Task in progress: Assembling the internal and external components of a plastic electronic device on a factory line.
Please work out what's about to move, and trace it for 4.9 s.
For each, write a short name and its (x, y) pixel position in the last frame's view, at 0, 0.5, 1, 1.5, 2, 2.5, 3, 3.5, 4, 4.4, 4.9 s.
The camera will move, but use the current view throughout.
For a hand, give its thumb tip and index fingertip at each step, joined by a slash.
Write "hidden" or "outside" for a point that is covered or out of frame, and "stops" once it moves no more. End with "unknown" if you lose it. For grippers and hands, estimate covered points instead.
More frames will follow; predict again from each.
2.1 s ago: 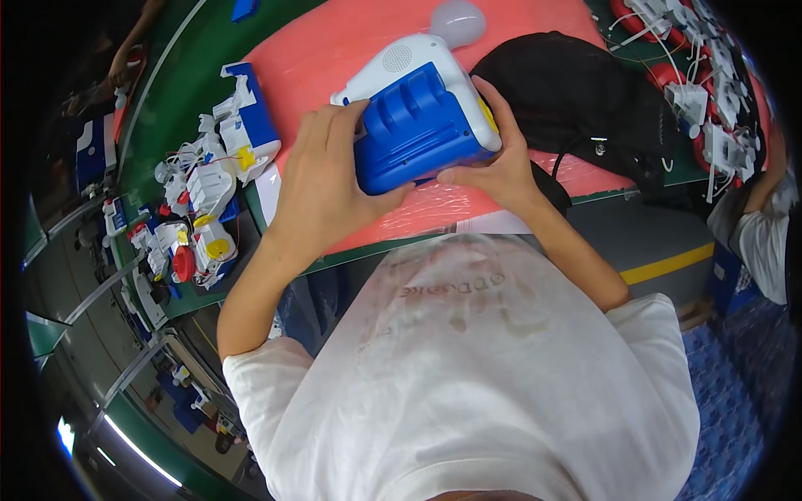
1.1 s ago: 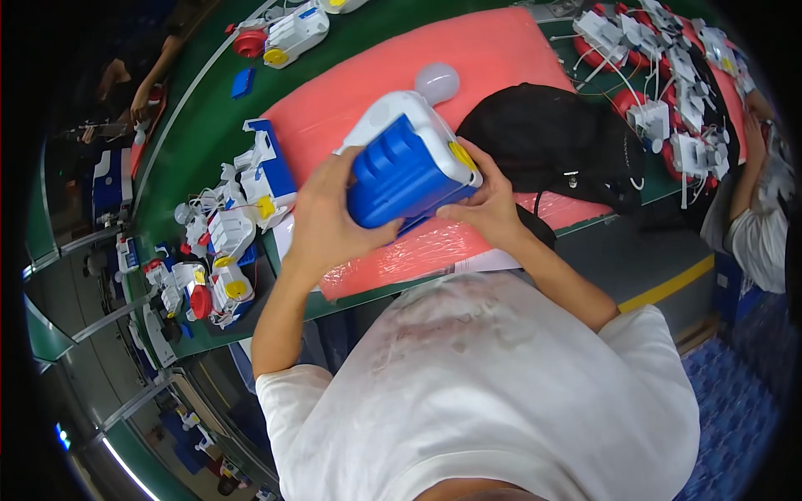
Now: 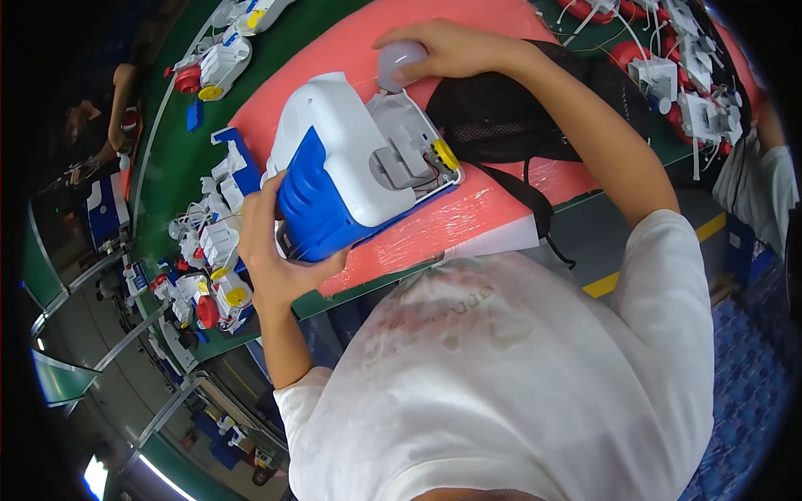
blue and white cover shell: (336, 165) (371, 162) (383, 154) (319, 148) (304, 150) (298, 152) (303, 150) (329, 139) (317, 140) (302, 91) (326, 92)
frosted light bulb: (401, 61) (389, 59) (389, 57) (382, 58) (376, 73) (384, 78) hidden hidden hidden hidden hidden
red nozzle and motor assembly: hidden hidden hidden hidden hidden hidden hidden hidden (305, 239) (328, 187) (343, 179)
left hand: (337, 236)/(287, 175) (360, 231)/(293, 132) (376, 226)/(342, 101) (336, 231)/(254, 117) (332, 234)/(239, 131) (330, 234)/(235, 135) (333, 233)/(238, 133) (338, 214)/(254, 106) (259, 197)/(200, 139) (323, 207)/(293, 183) (304, 191)/(306, 176)
right hand: (403, 71)/(379, 44) (382, 66)/(379, 47) (384, 71)/(376, 56) (360, 58)/(374, 58) (339, 73)/(377, 69) (352, 73)/(384, 61) (356, 82)/(376, 53) (324, 23)/(345, 65) (326, 66)/(314, 88) (303, 27)/(299, 40) (304, 19)/(296, 40)

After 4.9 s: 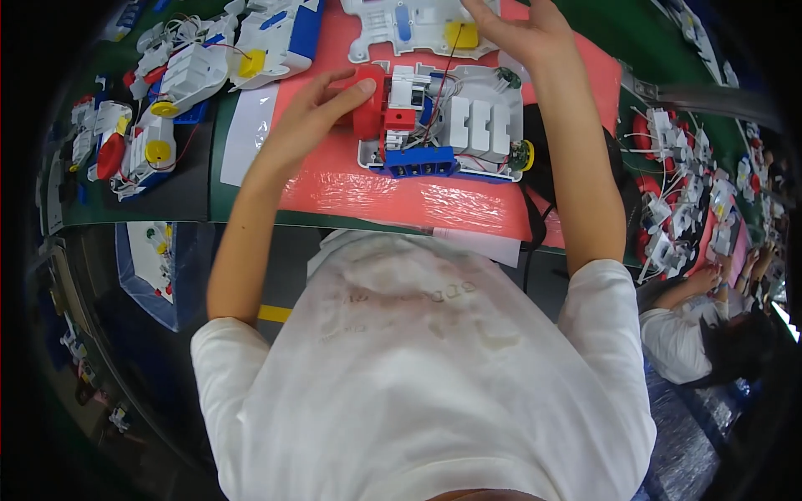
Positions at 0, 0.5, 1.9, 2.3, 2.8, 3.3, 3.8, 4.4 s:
red nozzle and motor assembly: (382, 103) (381, 104) (379, 120) (382, 114) (384, 110) (379, 112) (378, 135) (384, 106)
left hand: (363, 82)/(347, 72) (372, 85)/(360, 81) (373, 117)/(370, 96) (369, 103)/(374, 87) (376, 67)/(399, 71) (370, 64)/(386, 69) (371, 64)/(378, 61) (370, 74)/(380, 70)
right hand: outside (394, 86)/(391, 57) (398, 118)/(406, 73) (455, 201)/(442, 161) (451, 165)/(445, 138) (437, 166)/(425, 142) (442, 175)/(435, 150) (460, 143)/(473, 104)

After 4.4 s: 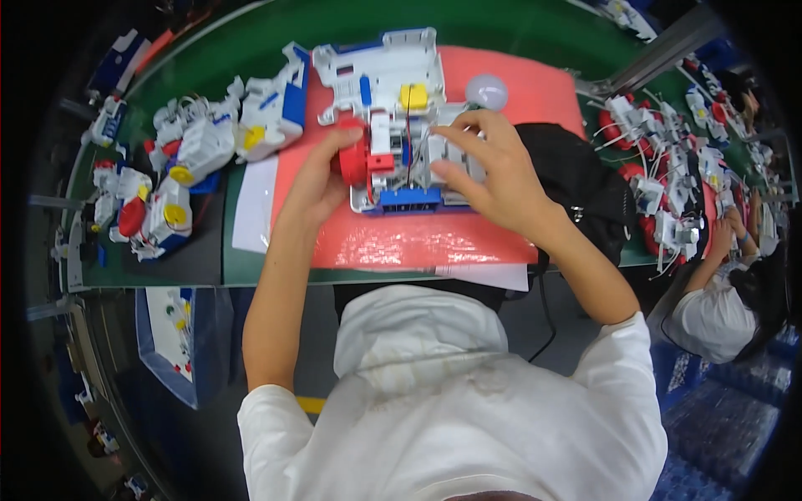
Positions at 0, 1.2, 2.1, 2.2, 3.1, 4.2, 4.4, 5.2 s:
blue and white cover shell: (382, 78) (375, 73) (400, 77) (404, 79) (404, 67) (400, 103) (403, 105) (407, 135)
left hand: (352, 130)/(362, 129) (355, 149)/(352, 132) (294, 49)/(324, 61) (294, 54)/(318, 64) (303, 64)/(313, 63) (325, 89)/(330, 93) (330, 89)/(337, 92) (351, 194)/(332, 121)
right hand: (439, 173)/(442, 135) (415, 50)/(409, 39) (498, 67)/(493, 29) (498, 71)/(493, 32) (443, 93)/(430, 83) (481, 81)/(470, 93) (477, 70)/(471, 94) (483, 115)/(479, 123)

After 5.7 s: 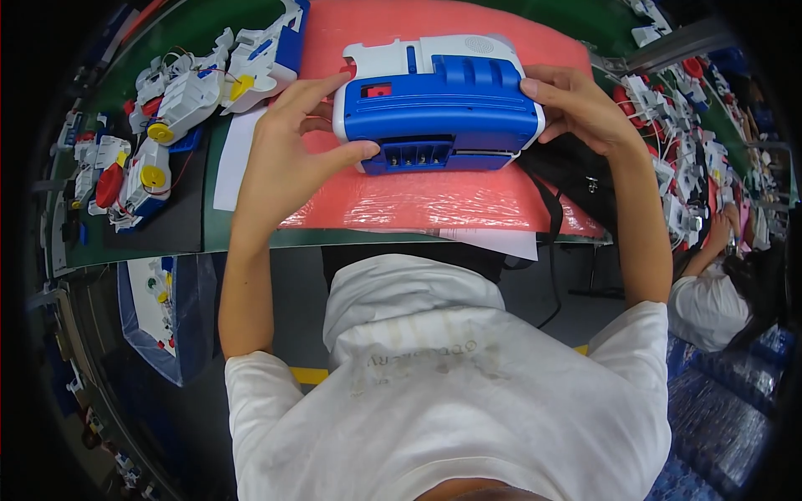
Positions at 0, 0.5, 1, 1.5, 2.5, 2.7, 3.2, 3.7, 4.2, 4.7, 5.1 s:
blue and white cover shell: (436, 95) (437, 96) (433, 98) (438, 102) (417, 138) (419, 145) (433, 126) (486, 122) (415, 117) outside outside
blue and white base shell with electronics: (459, 158) (459, 158) (455, 158) (460, 156) (422, 78) (418, 84) (439, 64) (518, 46) (430, 47) outside outside
frosted light bulb: hidden (494, 45) (494, 45) (494, 49) (545, 64) (548, 85) (551, 80) (583, 67) (576, 58) outside outside
red nozzle and motor assembly: (373, 91) (373, 91) (373, 91) (349, 84) (315, 141) (308, 149) (302, 141) (297, 132) (292, 125) outside outside
left hand: (367, 150)/(354, 76) (371, 145)/(357, 75) (364, 154)/(355, 87) (342, 107)/(355, 117) (356, 190)/(337, 116) (360, 189)/(327, 78) (389, 156)/(383, 41) (451, 156)/(445, 73) (357, 160)/(312, 76) (430, 51)/(395, 28) (440, 63)/(417, 39)
right hand: (521, 83)/(508, 82) (523, 85)/(510, 81) (520, 96)/(514, 82) (518, 102)/(498, 129) (471, 179)/(476, 89) (474, 184)/(475, 100) (466, 157)/(490, 66) (507, 121)/(538, 51) (471, 152)/(484, 73) outside outside

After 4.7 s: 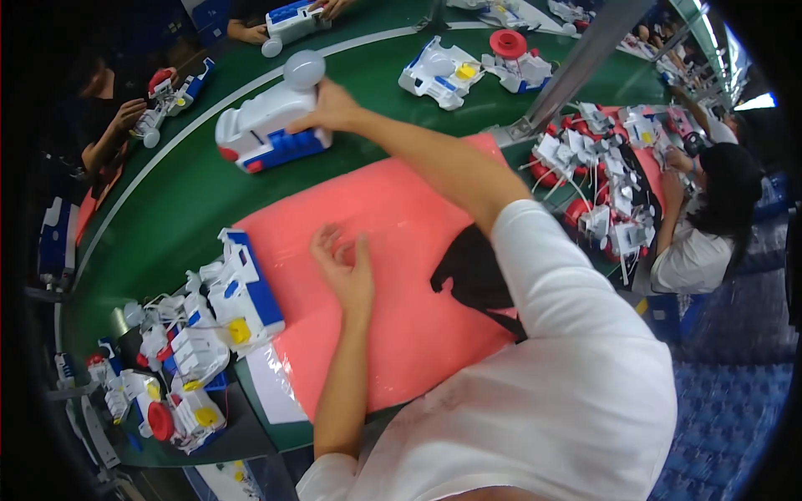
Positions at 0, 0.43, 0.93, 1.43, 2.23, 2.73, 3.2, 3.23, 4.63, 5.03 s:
blue and white cover shell: (278, 135) (235, 142) (176, 229) stops
blue and white base shell with electronics: (263, 110) (224, 118) (161, 183) stops
frosted light bulb: (303, 70) (262, 80) (183, 145) stops
red nozzle and motor assembly: (231, 154) (197, 164) (145, 252) stops
blue and white cover shell: (441, 73) (441, 73) (441, 73) (358, 104) (306, 231) (361, 357) (345, 352) (342, 354) (333, 356) (259, 392)
blue and white base shell with electronics: (519, 71) (519, 71) (519, 71) (456, 84) (441, 110) (446, 219) (430, 226) (430, 226) (418, 212) (417, 289)
red nozzle and motor assembly: (508, 48) (508, 48) (508, 48) (436, 60) (404, 71) (394, 195) (375, 199) (375, 199) (363, 204) (357, 277)
frosted light bulb: hidden hidden hidden hidden (295, 213) (349, 343) (328, 336) (326, 340) (316, 344) (255, 388)
blue battery holder: hidden hidden hidden hidden hidden (431, 164) (419, 172) (419, 172) (401, 154) (414, 193)
left hand: (365, 233)/(326, 221) (379, 243)/(349, 227) (372, 226)/(358, 214) (413, 89)/(406, 94) (333, 256)/(296, 250) (378, 379)/(346, 367) (345, 376)/(328, 360) (343, 379)/(327, 363) (318, 394)/(309, 388) (251, 440)/(238, 427)
right hand: (293, 132)/(308, 80) (291, 150)/(298, 99) (480, 86)/(485, 85) (519, 80)/(518, 81) (456, 137)/(442, 133) (448, 243)/(441, 236) (447, 274)/(433, 262) (448, 287)/(433, 271) (456, 169)/(441, 171) (481, 252)/(458, 255)

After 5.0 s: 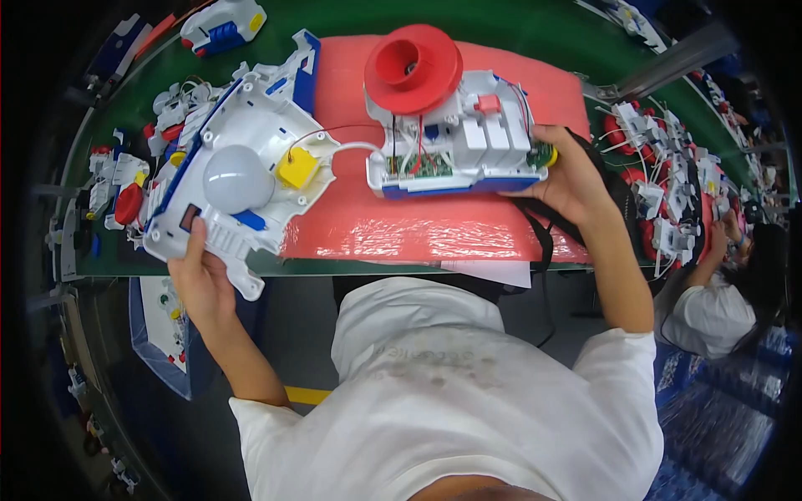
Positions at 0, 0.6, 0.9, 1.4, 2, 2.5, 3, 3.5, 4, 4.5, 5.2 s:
blue and white cover shell: (238, 182) (316, 92) (361, 75) (394, 74) (384, 77) (394, 92) (394, 92) (394, 92) (394, 92) (394, 92) (389, 81)
blue and white base shell with electronics: (457, 140) (428, 208) (432, 202) stops
red nozzle and motor assembly: (412, 73) (393, 154) (398, 150) (398, 150) (398, 150) (398, 150) (339, 180) (318, 203) (319, 198) (336, 176) (336, 176)
frosted light bulb: (237, 179) (318, 114) (352, 94) (377, 83) (373, 94) (376, 94) (376, 94) (367, 92) (493, 74) (492, 77) (339, 98)
blue battery holder: (493, 64) (492, 120) stops
left hand: (197, 220)/(194, 205) (259, 80)/(260, 72) (322, 53)/(328, 51) (361, 35)/(363, 32) (346, 52)/(346, 58) (383, 118)/(335, 82) (351, 200)/(302, 134) (312, 222)/(286, 178) (316, 217)/(288, 165) (308, 183)/(254, 149) (364, 106)/(339, 78)
right hand: (539, 126)/(512, 129) (493, 205)/(489, 198) (430, 188)/(433, 123) (455, 75)/(472, 49) (447, 71)/(444, 52) (472, 68)/(474, 58) (423, 105)/(423, 79) (382, 108)/(388, 75) (475, 93)/(501, 48) (457, 88)/(478, 30) (427, 51)/(434, 40)

